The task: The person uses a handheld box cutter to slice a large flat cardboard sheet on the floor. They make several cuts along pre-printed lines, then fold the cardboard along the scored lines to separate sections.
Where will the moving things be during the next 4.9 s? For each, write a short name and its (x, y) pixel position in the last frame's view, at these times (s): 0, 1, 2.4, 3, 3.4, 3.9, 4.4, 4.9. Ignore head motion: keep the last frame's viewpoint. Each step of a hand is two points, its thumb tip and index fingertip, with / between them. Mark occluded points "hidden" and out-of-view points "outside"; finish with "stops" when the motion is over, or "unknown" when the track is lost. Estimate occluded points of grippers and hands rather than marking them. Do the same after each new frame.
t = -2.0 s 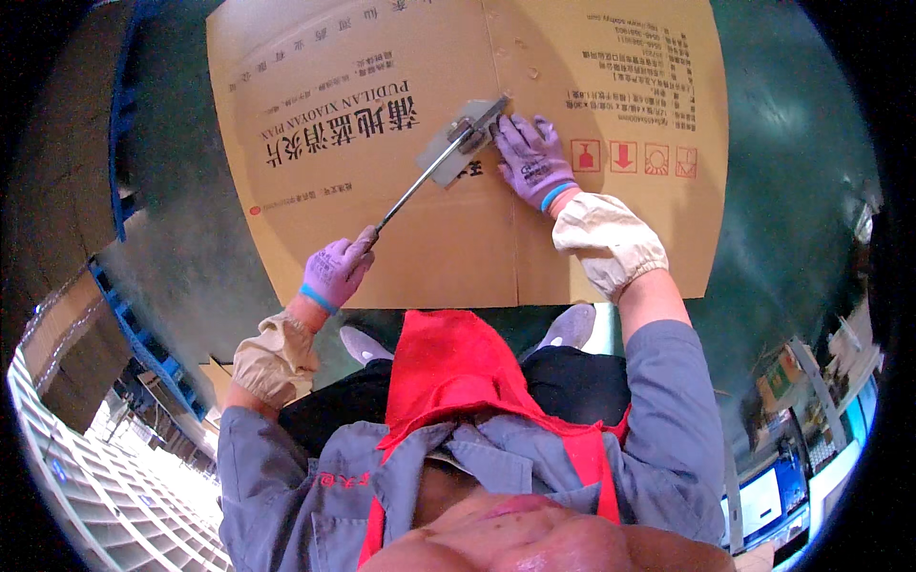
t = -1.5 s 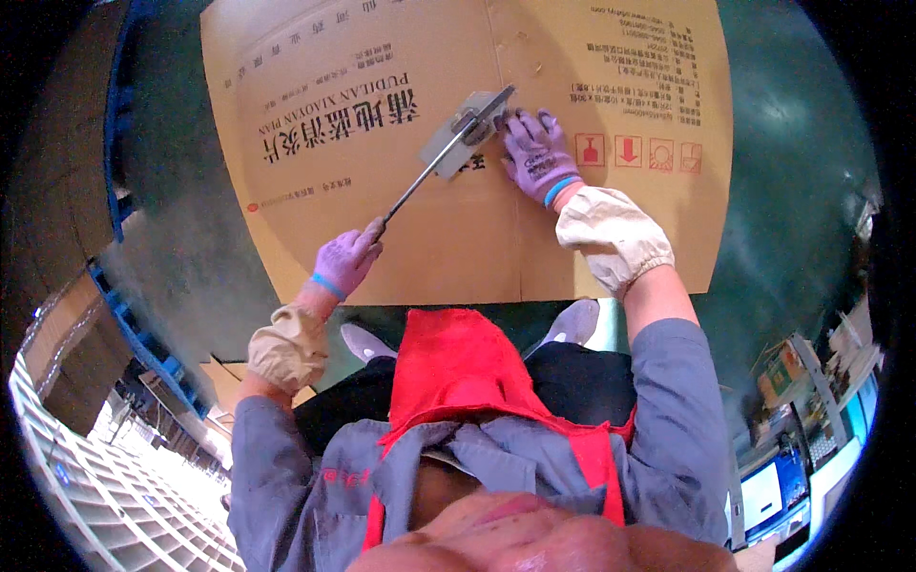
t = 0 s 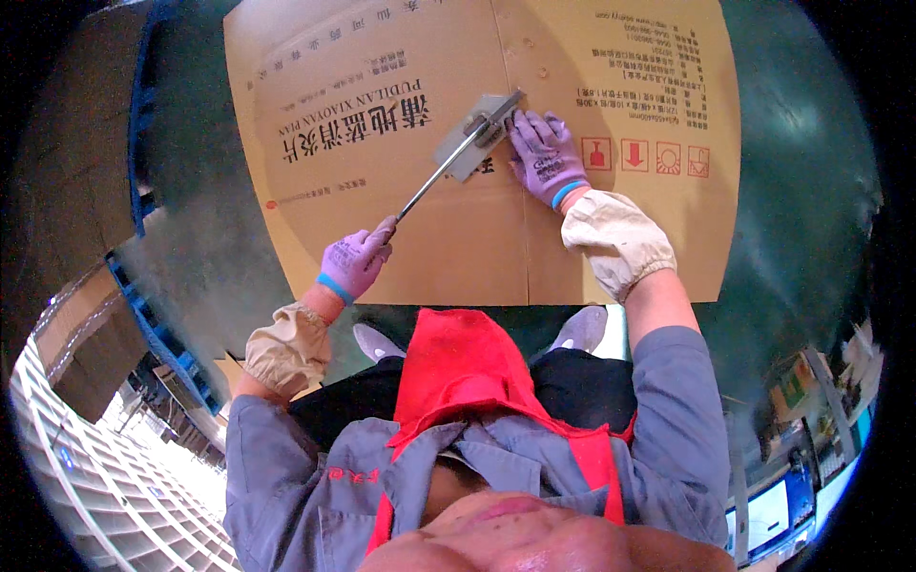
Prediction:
long-handled metal cutter tool: (452, 157) (441, 137) (443, 130) (440, 126) (446, 126) (440, 119) (441, 121) (449, 124)
left hand: (386, 250)/(393, 220) (379, 231)/(385, 202) (381, 220)/(389, 194) (378, 216)/(384, 187) (386, 218)/(393, 192) (371, 213)/(378, 181) (374, 211)/(384, 182) (388, 217)/(397, 190)
right hand: (514, 163)/(513, 126) (505, 144)/(505, 103) (508, 138)/(507, 95) (509, 134)/(506, 89) (505, 138)/(508, 94) (507, 134)/(508, 87) (502, 135)/(507, 95) (505, 136)/(512, 95)

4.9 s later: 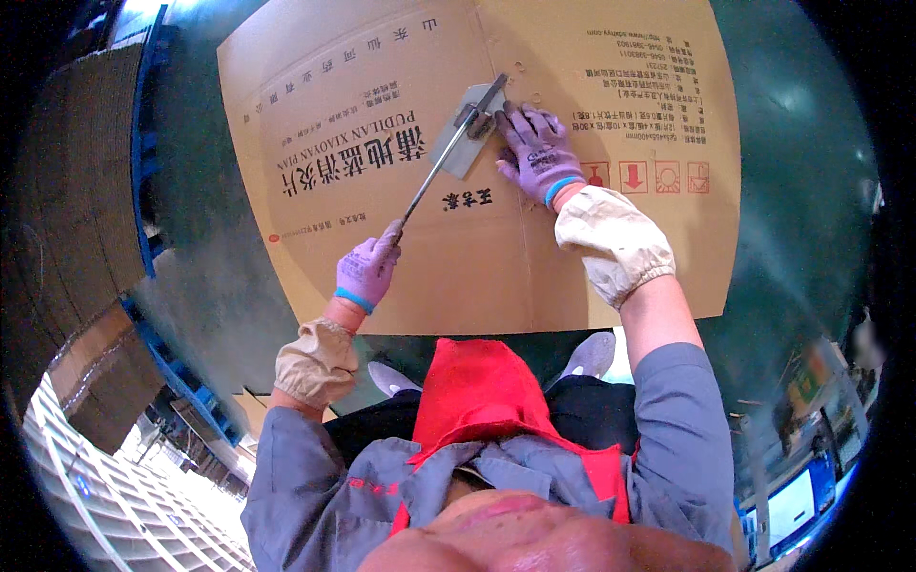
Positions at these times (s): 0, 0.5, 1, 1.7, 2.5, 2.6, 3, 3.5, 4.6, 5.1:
long-handled metal cutter tool: (445, 154) (432, 152) (420, 121) (418, 115) (420, 117) (420, 114) (431, 111) (416, 110) (433, 107) (429, 111)
left hand: (392, 253)/(398, 225) (385, 247)/(384, 217) (368, 211)/(370, 183) (357, 211)/(365, 178) (359, 209)/(368, 182) (355, 206)/(366, 177) (367, 205)/(376, 180) (352, 193)/(362, 163) (375, 206)/(383, 178) (366, 208)/(376, 180)
right hand: (502, 162)/(506, 119) (499, 147)/(499, 104) (488, 120)/(493, 80) stops

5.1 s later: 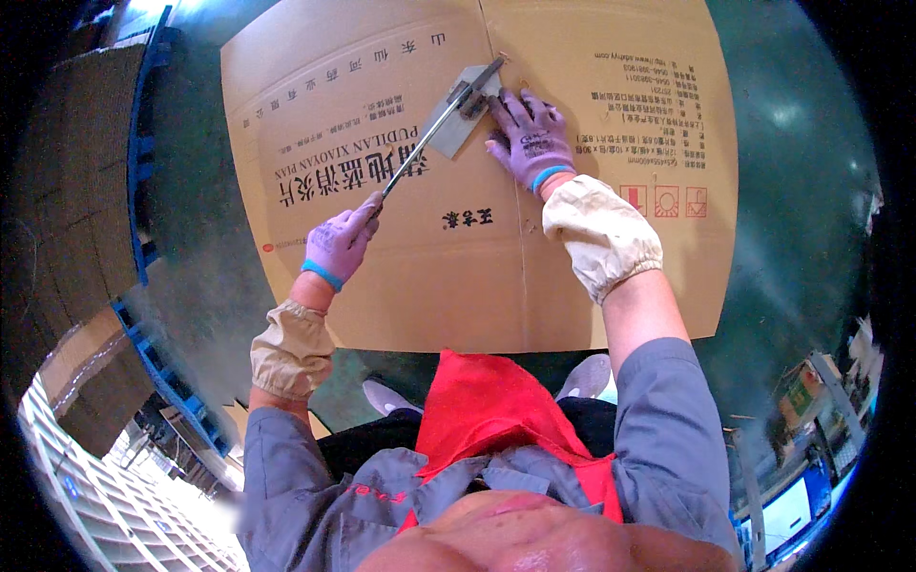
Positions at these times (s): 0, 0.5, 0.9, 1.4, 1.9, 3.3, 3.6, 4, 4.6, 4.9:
long-handled metal cutter tool: (434, 129) (439, 120) (439, 130) (425, 109) (426, 104) (417, 86) stops
left hand: (367, 225)/(378, 196) (379, 210)/(386, 182) (395, 223)/(395, 193) (386, 197)/(389, 170) (377, 197)/(378, 171) (347, 172)/(360, 144) (344, 173)/(360, 142) (350, 184)/(365, 153) stops
right hand: (495, 143)/(497, 101) (493, 142)/(497, 102) (493, 142)/(497, 103) (503, 110)/(509, 74) (490, 90)/(496, 51) (482, 97)/(490, 59) stops

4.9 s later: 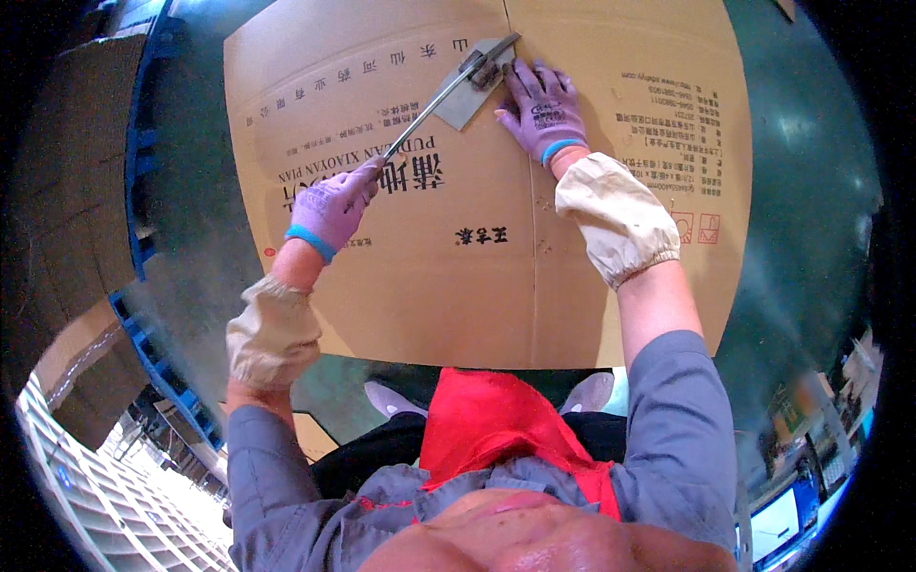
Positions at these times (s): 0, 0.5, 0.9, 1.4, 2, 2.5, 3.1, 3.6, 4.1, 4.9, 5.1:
long-handled metal cutter tool: (439, 99) (443, 98) (444, 99) (436, 90) (448, 98) (445, 101) (451, 96) (437, 126) (377, 263) (738, 323) (758, 323)
left hand: (368, 190)/(380, 162) (379, 186)/(387, 156) (373, 188)/(384, 159) (368, 163)/(379, 139) (373, 188)/(390, 160) (377, 188)/(390, 161) (383, 192)/(390, 163) (379, 213)/(375, 188) (351, 381)/(345, 348) (525, 381)/(545, 362) (507, 356)/(529, 343)
right hand: (500, 110)/(511, 73) (504, 111)/(515, 71) (505, 111)/(513, 75) (502, 110)/(512, 72) (502, 115)/(513, 75) (502, 114)/(512, 74) (503, 115)/(516, 75) (509, 111)/(519, 75) (565, 187)/(562, 160) (721, 348)/(722, 317) (747, 336)/(746, 310)

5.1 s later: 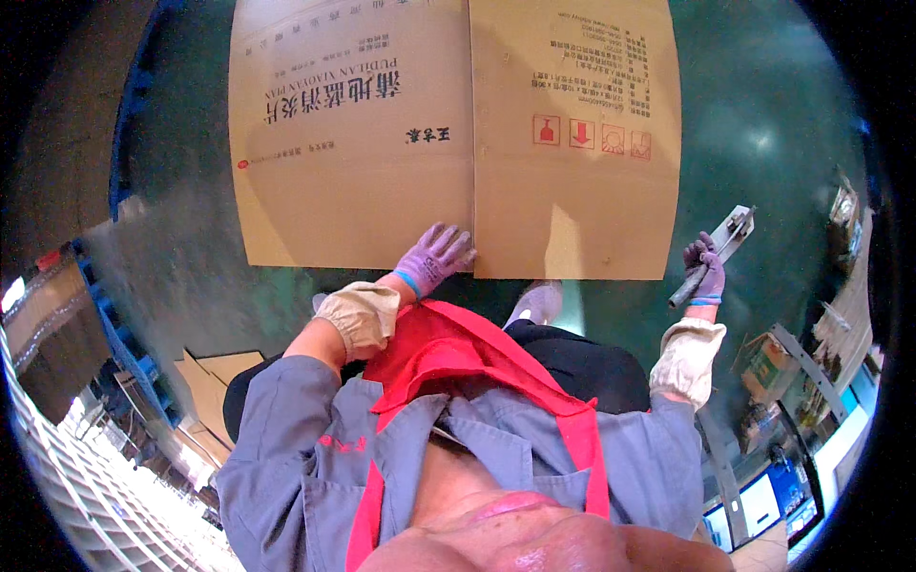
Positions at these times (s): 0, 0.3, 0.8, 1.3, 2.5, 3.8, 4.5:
long-handled metal cutter tool: (716, 253) (707, 266) (692, 293) (718, 271) stops
large flattened printed cardboard box: (455, 106) (455, 106) (500, 70) (502, 85) (441, 48) (584, 102) (509, 48)
left hand: (454, 266)/(475, 252) (461, 253)/(482, 239) (490, 240)/(505, 227) (509, 252)/(517, 242) (224, 331)/(213, 330) (182, 372)/(173, 352) (173, 305)/(160, 289)
right hand: (703, 255)/(699, 233) (698, 269)/(695, 252) (672, 300)/(672, 298) (675, 242)/(688, 229) (660, 104)/(648, 95) (741, 244)/(737, 237) (675, 231)/(672, 228)

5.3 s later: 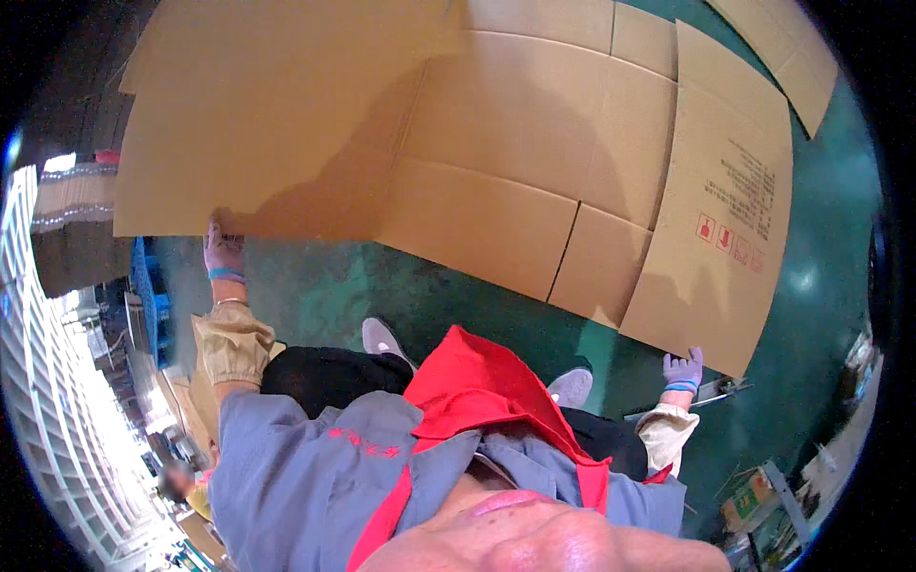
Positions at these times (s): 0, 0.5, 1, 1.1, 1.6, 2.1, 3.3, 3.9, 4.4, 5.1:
large flattened printed cardboard box: (479, 114) (487, 118) (502, 118) (504, 118) (544, 135) (531, 122) (540, 125) (532, 122) stops

